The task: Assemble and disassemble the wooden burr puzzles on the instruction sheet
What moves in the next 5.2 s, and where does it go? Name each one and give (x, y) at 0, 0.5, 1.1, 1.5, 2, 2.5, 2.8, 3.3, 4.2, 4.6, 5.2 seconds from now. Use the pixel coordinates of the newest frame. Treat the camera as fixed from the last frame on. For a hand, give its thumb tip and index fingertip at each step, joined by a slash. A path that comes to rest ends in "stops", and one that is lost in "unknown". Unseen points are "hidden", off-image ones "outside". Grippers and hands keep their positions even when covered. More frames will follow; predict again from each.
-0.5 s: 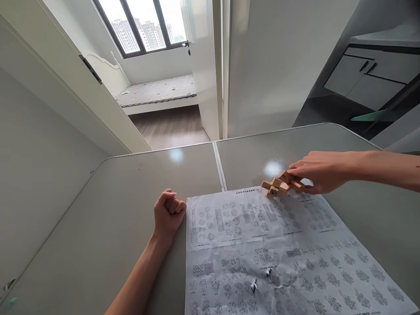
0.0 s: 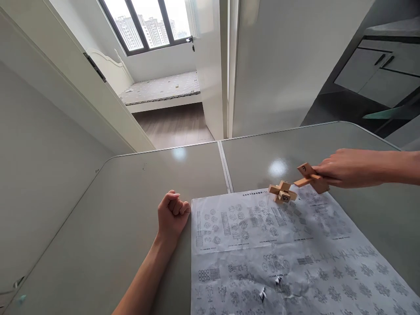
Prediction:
flat wooden burr piece with side notch: (286, 177) (271, 173) (228, 195) (226, 199) (211, 195) (224, 198) (224, 198) (217, 204) (211, 205) (211, 205) (214, 208)
flat slotted wooden burr piece: (294, 188) (278, 188) (230, 207) (227, 212) (216, 206) (222, 208) (223, 208) (225, 205) (223, 204) (223, 201) (220, 196)
flat slotted wooden burr piece marked 2: (282, 182) (263, 181) (220, 198) (217, 206) (214, 201) (213, 205) (213, 206) (212, 208) (226, 202) stops
left hand: (180, 197)/(166, 208) (198, 198)/(183, 213) (225, 214)/(220, 188) (230, 224)/(220, 190) (222, 215)/(208, 186) (225, 220)/(218, 188) (226, 220)/(219, 188) (234, 225)/(219, 187) (216, 208)/(226, 194) stops

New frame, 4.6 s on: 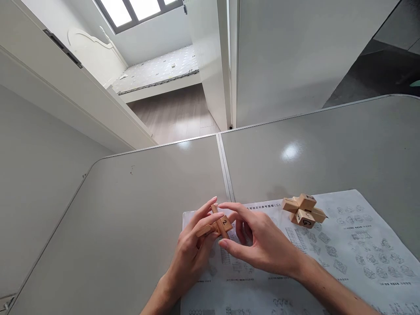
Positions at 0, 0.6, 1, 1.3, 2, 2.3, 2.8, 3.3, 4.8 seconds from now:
flat wooden burr piece with side notch: (205, 229) (209, 236) (211, 241) (213, 249) (191, 221) (190, 221) (195, 226) (195, 224) (211, 241)
flat slotted wooden burr piece: (220, 224) (217, 217) (220, 217) (226, 218) (232, 220) (232, 225) (229, 227) (225, 222) (225, 222)
flat slotted wooden burr piece marked 2: (224, 224) (225, 223) (226, 226) (221, 225) (211, 223) (208, 226) (210, 231) (213, 234) (220, 253)
left hand: (210, 231)/(224, 217) (212, 234)/(227, 220) (215, 238)/(231, 224) (215, 242)/(234, 229) (199, 220)/(211, 215) (195, 219)/(209, 223) (199, 220)/(211, 228) (204, 220)/(214, 229) (208, 232)/(211, 241)
right hand: (221, 241)/(215, 209) (226, 235)/(221, 213) (227, 237)/(221, 215) (228, 231)/(222, 213) (230, 226)/(220, 201) (230, 228)/(218, 206) (229, 227)/(217, 214) (232, 228)/(220, 222) (230, 239)/(225, 243)

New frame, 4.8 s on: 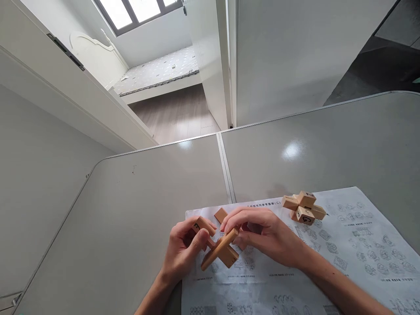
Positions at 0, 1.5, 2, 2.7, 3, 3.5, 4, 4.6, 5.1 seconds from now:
flat wooden burr piece with side notch: (211, 238) (219, 232) (220, 228) (219, 226) (220, 224) (225, 229) (215, 213) (216, 238) (219, 238)
flat slotted wooden burr piece marked 2: (220, 249) (241, 237) (245, 232) (245, 230) (246, 229) (254, 230) (264, 214) (239, 208) (237, 213)
left hand: (208, 229)/(212, 238) (206, 230)/(214, 239) (205, 229)/(214, 237) (207, 225)/(214, 236) (208, 226)/(216, 235) (209, 232)/(214, 238) (200, 219)/(204, 225) (202, 219)/(207, 233) (206, 217)/(206, 232)
right hand: (230, 235)/(225, 240) (248, 237)/(223, 221) (247, 233)/(230, 225) (247, 231)/(224, 220) (247, 227)/(226, 220) (253, 223)/(233, 226) (261, 205)/(240, 206) (237, 207)/(235, 212) (237, 212)/(230, 206)

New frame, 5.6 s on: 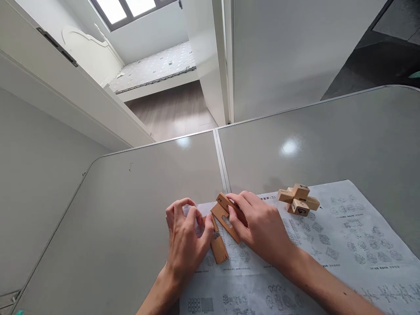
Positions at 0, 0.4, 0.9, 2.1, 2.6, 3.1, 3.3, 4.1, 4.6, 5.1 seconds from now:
flat wooden burr piece with side notch: (217, 242) (217, 241) (216, 241) (220, 254) (216, 245) (205, 233) (202, 231) (202, 232) (202, 232) (177, 236)
flat slotted wooden burr piece: (226, 222) (226, 222) (226, 222) (232, 238) (227, 232) (209, 219) (205, 217) (200, 215) (203, 220) (178, 227)
flat slotted wooden burr piece marked 2: (228, 206) (229, 206) (228, 206) (220, 203) (221, 209) (209, 204) (206, 204) (197, 200) (195, 200) (190, 205)
left hand: (206, 216)/(201, 228) (206, 215)/(201, 225) (210, 219)/(212, 212) (238, 255)/(241, 226) (229, 238)/(234, 217) (213, 220)/(215, 205) (210, 217)/(208, 201) (213, 219)/(222, 206) (210, 217)/(214, 206) (215, 222)/(221, 212)

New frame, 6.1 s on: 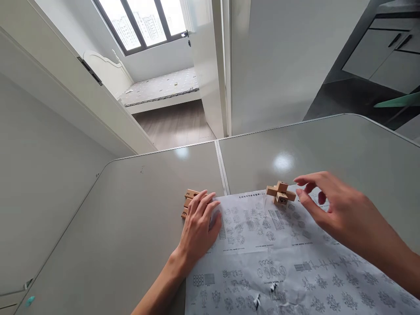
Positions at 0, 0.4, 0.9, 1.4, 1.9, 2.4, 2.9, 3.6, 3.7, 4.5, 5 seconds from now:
pale chunky wooden burr puzzle: (281, 193) (279, 194) (254, 209) (229, 222) (228, 225) (230, 222) (236, 232) (236, 234) stops
left hand: (216, 213)/(222, 205) (215, 213)/(222, 205) (232, 230)/(228, 205) (236, 248)/(229, 207) (229, 253)/(229, 207) (222, 235)/(237, 211) (240, 258)/(237, 216) (243, 254)/(236, 218) (243, 252)/(236, 217) (243, 256)/(241, 219) (237, 240)/(237, 218)
right hand: (298, 192)/(296, 188) (287, 194)/(287, 195) (263, 212)/(260, 213) (240, 224)/(236, 226) (236, 230)/(240, 244) (240, 232)/(242, 235) (241, 230)/(249, 239) (239, 232)/(255, 248) (239, 231)/(256, 251) (239, 229)/(257, 252) (237, 221)/(247, 249)

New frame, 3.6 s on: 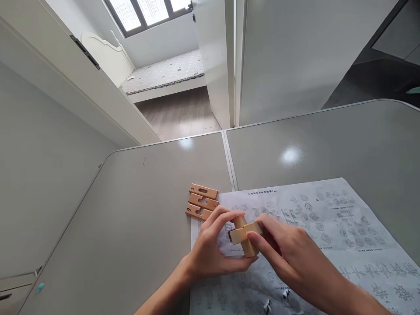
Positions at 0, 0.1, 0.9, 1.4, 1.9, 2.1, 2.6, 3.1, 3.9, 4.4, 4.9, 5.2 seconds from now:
pale chunky wooden burr puzzle: (245, 234) (245, 235) (246, 239) (244, 236) (244, 236) (244, 235) (244, 235) (244, 236) (247, 239) (263, 235) (279, 212) (275, 213)
pale notched wooden burr bar: hidden hidden hidden hidden hidden hidden hidden hidden hidden (249, 240) (242, 220) (240, 216)
left hand: (253, 256)/(246, 218) (252, 253)/(246, 216) (252, 258)/(251, 219) (245, 240)/(247, 217) (247, 244)/(245, 216) (248, 244)/(246, 214) (247, 241)/(245, 214) (248, 247)/(246, 215) (250, 249)/(251, 219) (253, 252)/(250, 216) (245, 228)/(240, 203) (244, 226)/(237, 202)
right hand: (250, 233)/(267, 251) (249, 232)/(267, 254) (249, 230)/(268, 255) (246, 220)/(257, 249) (246, 220)/(263, 243) (246, 219)/(264, 245) (249, 216)/(259, 247) (247, 221)/(265, 248) (249, 224)/(273, 252) (266, 222)/(287, 251) (287, 205)/(305, 242) (285, 203)/(303, 243)

